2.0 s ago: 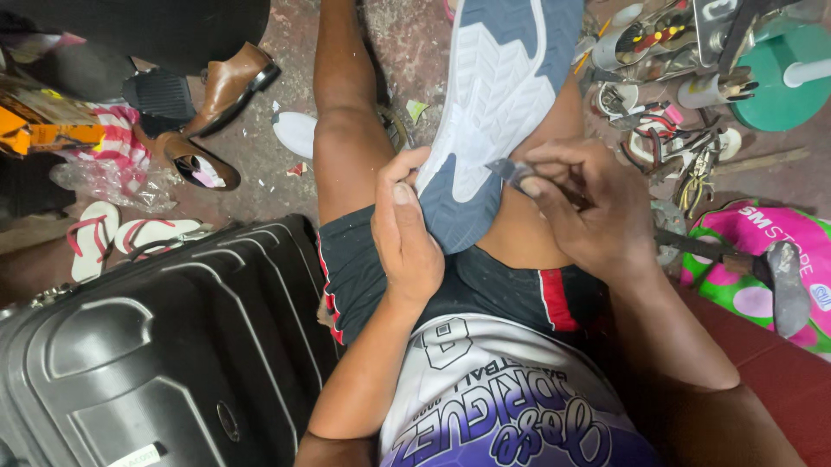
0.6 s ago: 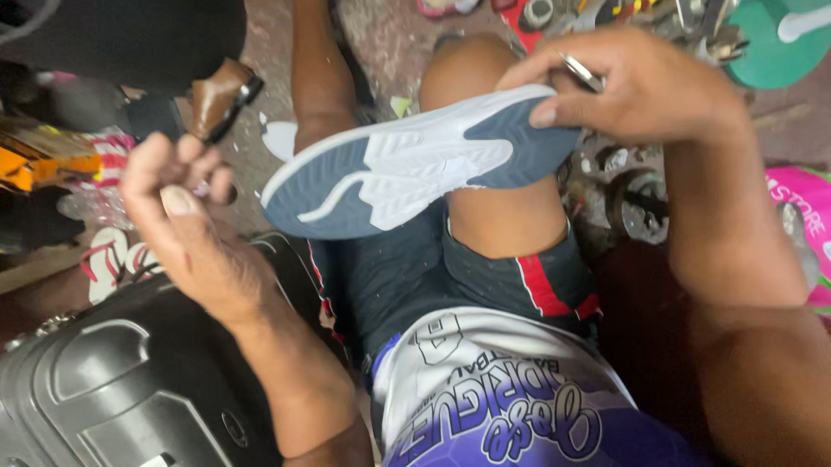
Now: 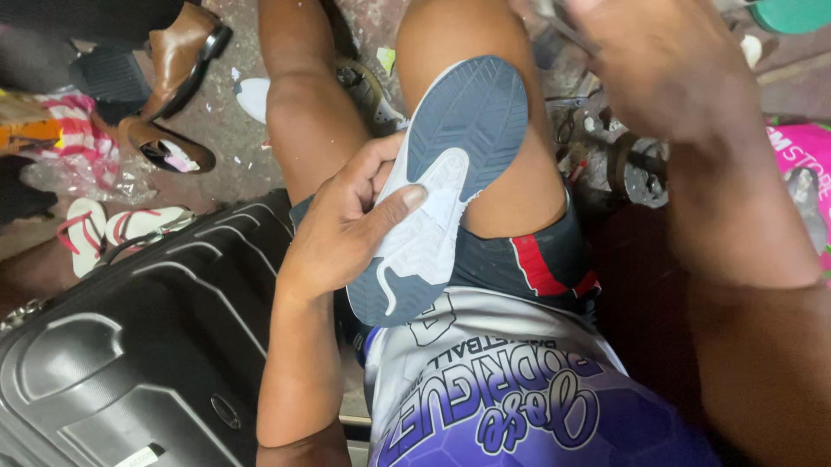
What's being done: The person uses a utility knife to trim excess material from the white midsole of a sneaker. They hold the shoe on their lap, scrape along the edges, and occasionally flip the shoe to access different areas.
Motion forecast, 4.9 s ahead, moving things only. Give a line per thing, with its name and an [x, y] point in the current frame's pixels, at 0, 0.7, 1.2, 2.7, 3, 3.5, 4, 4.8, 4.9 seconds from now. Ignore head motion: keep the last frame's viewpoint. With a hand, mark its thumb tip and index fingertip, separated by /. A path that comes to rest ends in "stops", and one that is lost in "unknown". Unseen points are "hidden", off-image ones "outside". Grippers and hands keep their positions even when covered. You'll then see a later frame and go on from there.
white and blue-gray sneaker sole: [436, 195] [416, 200] [432, 196] [449, 188] [452, 188] [453, 188] [459, 184] [461, 188] [453, 197]
metal utility knife: [561, 23] [506, 175] [512, 175] [519, 175] [523, 177] [512, 178] [517, 179] [527, 181] [538, 196]
left hand: [424, 193]/[428, 141] [396, 185]/[387, 110] [415, 184]/[397, 108] [432, 179]/[417, 102] [434, 177]/[424, 100] [437, 177]/[422, 104] [444, 183]/[426, 104] [444, 184]/[427, 112] [435, 196]/[420, 124]
right hand: [564, 38]/[543, 6] [515, 177]/[522, 161] [528, 170]/[530, 161] [542, 174]/[541, 169] [548, 174]/[547, 170] [535, 169]/[526, 159] [542, 172]/[531, 165] [563, 181]/[556, 178] [551, 195]/[558, 176]

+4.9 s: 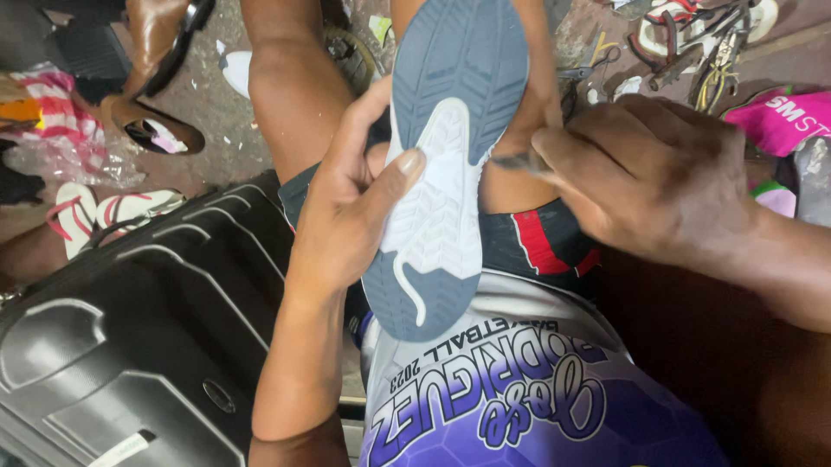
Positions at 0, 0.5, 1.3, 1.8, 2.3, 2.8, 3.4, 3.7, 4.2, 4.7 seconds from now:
white and blue-gray sneaker sole: [439, 166] [442, 220] [437, 222] [439, 217] [439, 215] [443, 214] [446, 213] [443, 213] [444, 211] [445, 207]
metal utility knife: [530, 163] [487, 218] [493, 212] [494, 213] [492, 212] [493, 209] [499, 210] [487, 221] [490, 211] [495, 203]
left hand: [418, 165]/[401, 84] [412, 219]/[388, 145] [410, 222]/[387, 154] [414, 218]/[390, 153] [418, 218]/[394, 156] stops
right hand: [545, 162]/[552, 140] [501, 231]/[493, 186] [507, 223]/[498, 184] [506, 222]/[494, 185] [511, 222]/[501, 183] [508, 218]/[506, 178] [515, 215]/[506, 179] [501, 232]/[498, 190] [512, 222]/[503, 185] [520, 206]/[508, 183]

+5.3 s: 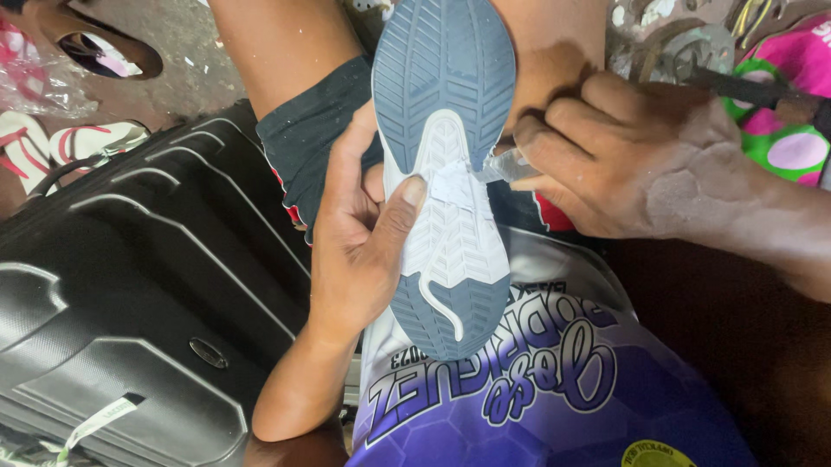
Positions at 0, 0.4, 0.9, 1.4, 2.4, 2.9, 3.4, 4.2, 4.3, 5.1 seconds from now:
metal utility knife: [510, 166] [514, 166] [511, 162] [514, 164] [529, 153] [527, 156] [525, 157] [533, 154] [526, 157] [528, 150]
right hand: [546, 173]/[532, 130] [542, 183]/[532, 130] [544, 161]/[530, 125] [534, 159]/[528, 120] [554, 145]/[541, 113] [557, 157]/[543, 117] [570, 151]/[542, 120] [579, 154]/[549, 111] [566, 166]/[540, 122] [572, 146]/[543, 117]

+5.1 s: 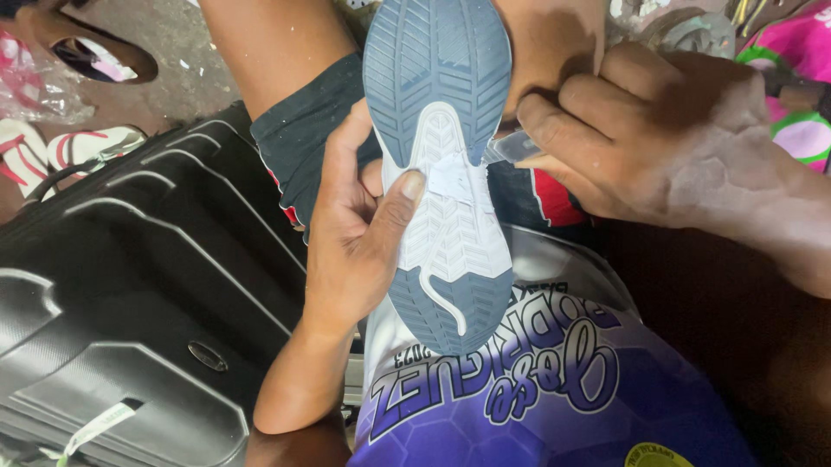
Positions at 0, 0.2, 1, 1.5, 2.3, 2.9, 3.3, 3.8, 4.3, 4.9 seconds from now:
white and blue-gray sneaker sole: [443, 171] [443, 173] [447, 174] [432, 181] [271, 53] [225, 24] [249, 44] [253, 39] [212, 56] [225, 43]
metal utility knife: [518, 147] [516, 150] [525, 144] [552, 159] outside outside outside outside outside outside
left hand: [420, 179]/[379, 101] [421, 180]/[381, 98] [424, 183]/[387, 101] [400, 193]/[366, 109] [322, 116]/[276, 73] [289, 85]/[249, 63] [290, 96]/[250, 81] [291, 101]/[264, 101] [283, 112]/[249, 106] [164, 197]/[133, 205]
right hand: [563, 141]/[532, 112] [551, 142]/[528, 108] [557, 150]/[538, 104] [568, 175]/[559, 118] outside outside [381, 27]/outside [385, 35]/[391, 5] [366, 22]/[365, 2] outside

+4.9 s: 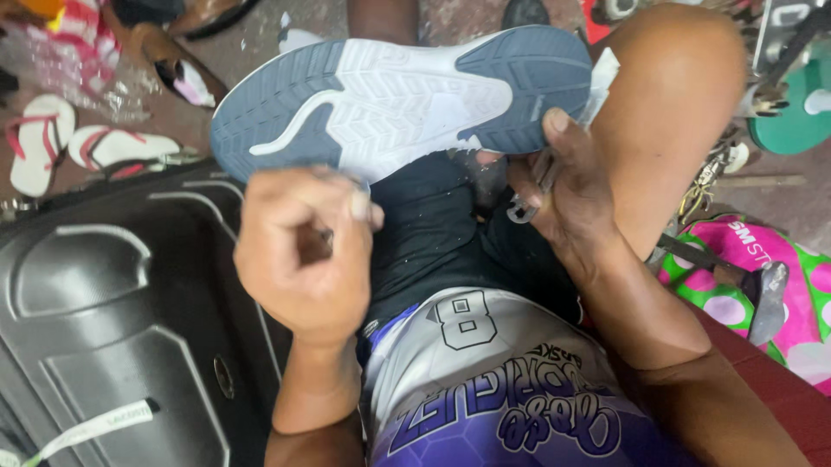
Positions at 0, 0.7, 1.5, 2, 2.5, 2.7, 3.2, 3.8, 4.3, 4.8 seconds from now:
white and blue-gray sneaker sole: [403, 106] [409, 123] [390, 153] [460, 147] [473, 152] [468, 152] [457, 154] [466, 140] [471, 148] [475, 153]
metal utility knife: [569, 134] [589, 149] [576, 147] [578, 205] [561, 182] [569, 181] [579, 165] [607, 196] [595, 201] [603, 192]
left hand: [362, 196]/[344, 194] [442, 151]/[438, 128] [406, 191]/[406, 173] [491, 196]/[513, 162] [501, 204]/[548, 170] [505, 201]/[537, 173] [490, 201]/[506, 166] [469, 181]/[490, 151] [484, 186]/[512, 175] [495, 180]/[517, 166]
right hand: [558, 109]/[508, 108] [576, 138]/[520, 115] [638, 106]/[559, 135] [562, 223]/[599, 171] [553, 213]/[587, 171] [563, 214]/[593, 174] [577, 203]/[605, 156] [611, 211]/[609, 189] [586, 205]/[607, 193] [599, 212]/[616, 192]

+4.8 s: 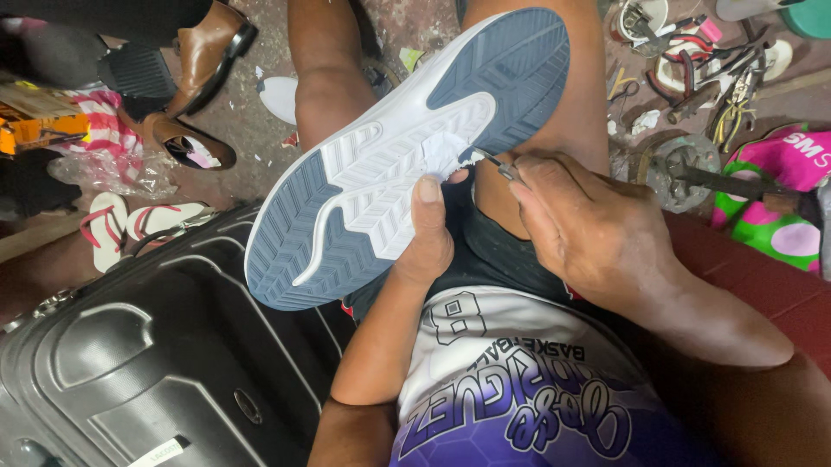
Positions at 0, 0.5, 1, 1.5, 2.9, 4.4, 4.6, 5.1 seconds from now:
white and blue-gray sneaker sole: [406, 160] [411, 160] [415, 160] [424, 155] [425, 147] [425, 164] [427, 162] [405, 150]
metal utility knife: [514, 175] [516, 176] [526, 170] [529, 169] [530, 166] [530, 171] [534, 169] [631, 194]
left hand: [428, 182]/[457, 159] [431, 181]/[455, 152] [445, 183]/[463, 154] [441, 170]/[457, 138] [443, 164]/[464, 135] [455, 178]/[470, 156] [459, 188]/[472, 167] [409, 175]/[426, 143]
right hand: [518, 195]/[525, 172] [520, 193]/[527, 176] [533, 195]/[546, 184] [534, 190]/[544, 173] [537, 188]/[545, 174] [537, 202]/[552, 162] [541, 198]/[557, 157] [581, 194]/[587, 161]

